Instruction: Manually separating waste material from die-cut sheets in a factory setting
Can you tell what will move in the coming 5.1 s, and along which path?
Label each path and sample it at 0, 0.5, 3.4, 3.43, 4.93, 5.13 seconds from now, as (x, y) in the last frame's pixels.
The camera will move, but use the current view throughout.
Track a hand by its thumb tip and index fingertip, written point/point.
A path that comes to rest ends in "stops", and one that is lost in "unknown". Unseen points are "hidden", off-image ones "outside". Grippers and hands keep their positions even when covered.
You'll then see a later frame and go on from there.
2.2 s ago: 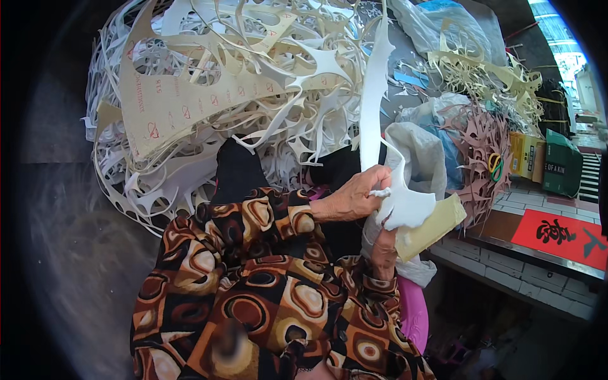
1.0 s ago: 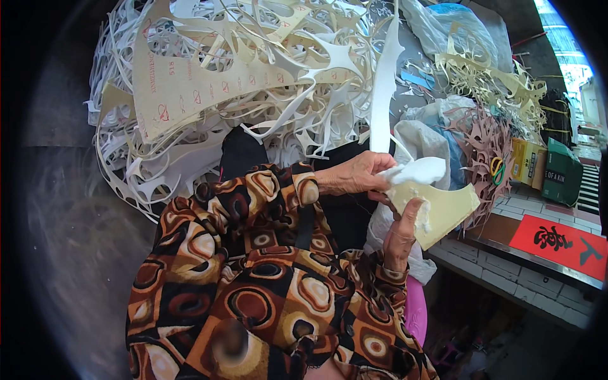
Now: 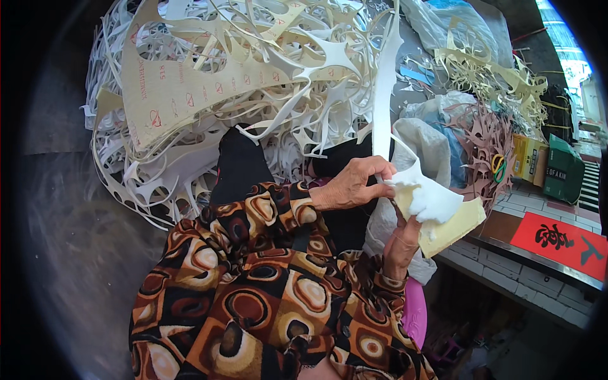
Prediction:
white and cream laminated die-cut scrap sheet: (382, 133) (382, 134) (382, 103) (381, 105) (392, 86) (388, 99)
left hand: (390, 197)/(386, 182) (385, 180)/(386, 173) (419, 149)/(418, 140) (419, 148)/(417, 138) (430, 148)/(430, 128) (427, 168)/(430, 143)
right hand: (421, 211)/(419, 189) (421, 208)/(416, 187) (442, 200)/(436, 172) (442, 200)/(435, 172) (448, 194)/(445, 164) (433, 196)/(431, 169)

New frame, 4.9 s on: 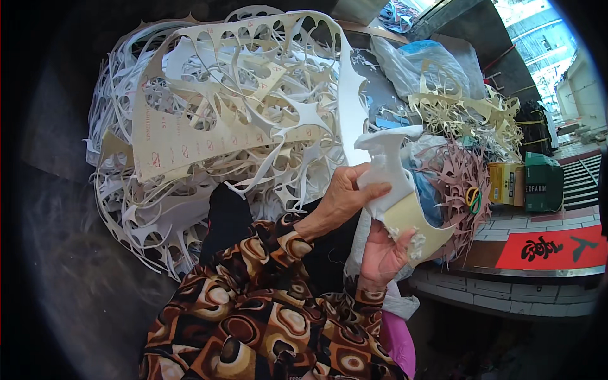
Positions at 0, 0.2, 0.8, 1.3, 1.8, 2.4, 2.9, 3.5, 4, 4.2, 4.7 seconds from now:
white and cream laminated die-cut scrap sheet: (354, 144) (353, 156) (348, 152) (348, 146) (353, 161) (351, 171) (351, 175) (350, 179) (352, 174) (351, 179) (352, 179)
left hand: (388, 194)/(389, 177) (389, 212)/(390, 190) (371, 180)/(366, 167) (359, 164)/(357, 152) (364, 216)/(370, 199) (363, 224)/(367, 203) (360, 231)/(367, 210) (360, 228)/(362, 210) stops
right hand: (412, 232)/(409, 206) (399, 236)/(397, 213) (384, 223)/(377, 201) (396, 229)/(388, 205) (392, 236)/(393, 215) (381, 224)/(390, 215) (378, 230)/(387, 222) (381, 231)/(389, 220) stops

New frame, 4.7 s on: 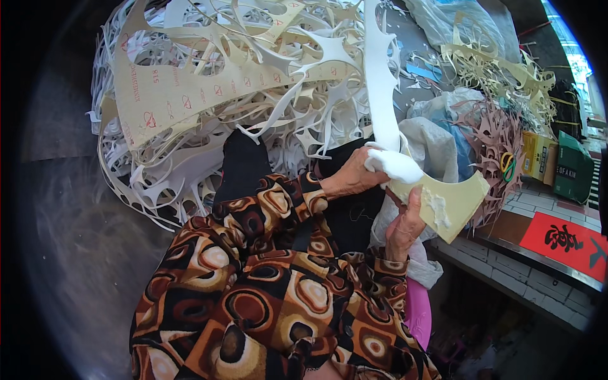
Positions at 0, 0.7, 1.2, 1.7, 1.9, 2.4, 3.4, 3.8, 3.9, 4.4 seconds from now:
white and cream laminated die-cut scrap sheet: (385, 125) (386, 131) (385, 110) (385, 117) (386, 118) (379, 120) (376, 124) (376, 121) (375, 119) (374, 116)
left hand: (389, 181)/(391, 164) (391, 184)/(394, 171) (390, 161)/(394, 154) (396, 169)/(399, 159) (398, 177)/(400, 165) (390, 177)/(383, 170) (386, 175)/(389, 157) (386, 173)/(384, 166) (383, 170)/(383, 163) (381, 182)/(391, 156)
right hand: (418, 189)/(419, 177) (413, 207)/(416, 191) (426, 190)/(417, 173) (409, 188)/(414, 173) (409, 185)/(415, 173) (400, 186)/(410, 174) (396, 190)/(402, 174) (396, 190)/(402, 172) (395, 190)/(402, 172) (395, 190)/(397, 173)

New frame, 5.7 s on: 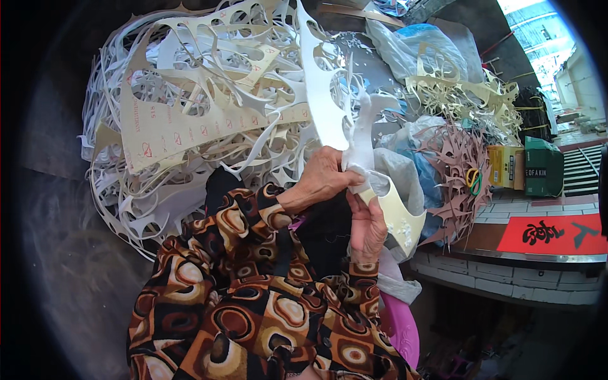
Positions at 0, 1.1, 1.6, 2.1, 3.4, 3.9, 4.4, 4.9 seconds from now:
white and cream laminated die-cut scrap sheet: (331, 123) (304, 118) (297, 124) (304, 112) (362, 154) (339, 154) (338, 160) (334, 159)
left hand: (358, 179)/(357, 175) (331, 167)/(329, 163) (322, 174)/(319, 170) (326, 173)/(332, 159) (380, 241)/(382, 236) (351, 237)/(356, 233) (363, 239)/(363, 229) (346, 248)/(356, 240)
right hand: (374, 200)/(374, 181) (345, 188)/(339, 176) (331, 192)/(326, 179) (334, 183)/(331, 170) (391, 255)/(389, 244) (365, 243)/(364, 232) (378, 248)/(370, 235) (367, 252)/(365, 233)

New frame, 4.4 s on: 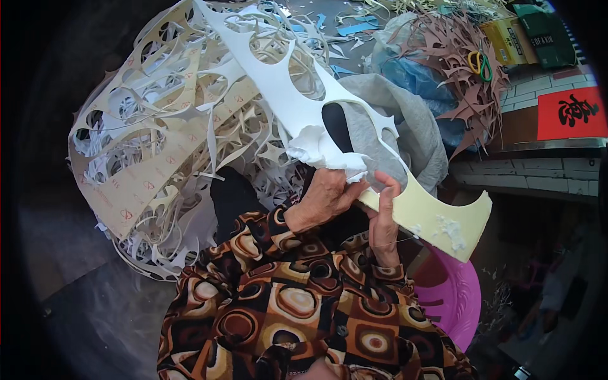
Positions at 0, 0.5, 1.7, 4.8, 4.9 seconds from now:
white and cream laminated die-cut scrap sheet: (296, 112) (292, 112) (288, 109) (273, 116) (272, 116)
left hand: (364, 185)/(361, 173) (354, 201)/(361, 188) (351, 194)/(351, 181) (343, 167)/(340, 159) (344, 167)/(340, 159)
right hand: (390, 188)/(379, 174) (369, 203)/(369, 176) (357, 200)/(358, 189) (351, 200)/(345, 187) (349, 199)/(346, 185)

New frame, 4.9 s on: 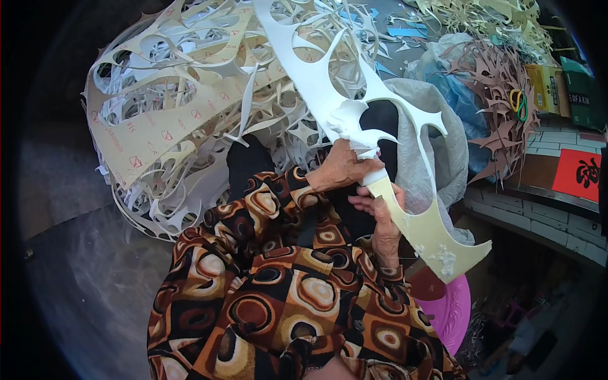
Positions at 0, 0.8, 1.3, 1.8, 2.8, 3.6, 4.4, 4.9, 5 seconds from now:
white and cream laminated die-cut scrap sheet: (321, 95) (325, 109) (330, 106) (323, 103) (323, 96) (328, 117) (341, 120) (321, 107) (329, 103)
left hand: (379, 164)/(376, 156) (398, 175)/(396, 168) (387, 189)/(391, 175) (379, 158)/(379, 160) (380, 162)/(379, 163) (396, 189)/(397, 186) (399, 212)/(399, 175) (389, 169)/(389, 166) (389, 166)/(390, 163)
right hand: (380, 197)/(377, 183) (417, 201)/(403, 185) (410, 198)/(400, 184) (402, 197)/(394, 182) (398, 196)/(393, 181) (418, 211)/(416, 187) (414, 204)/(413, 196) stops

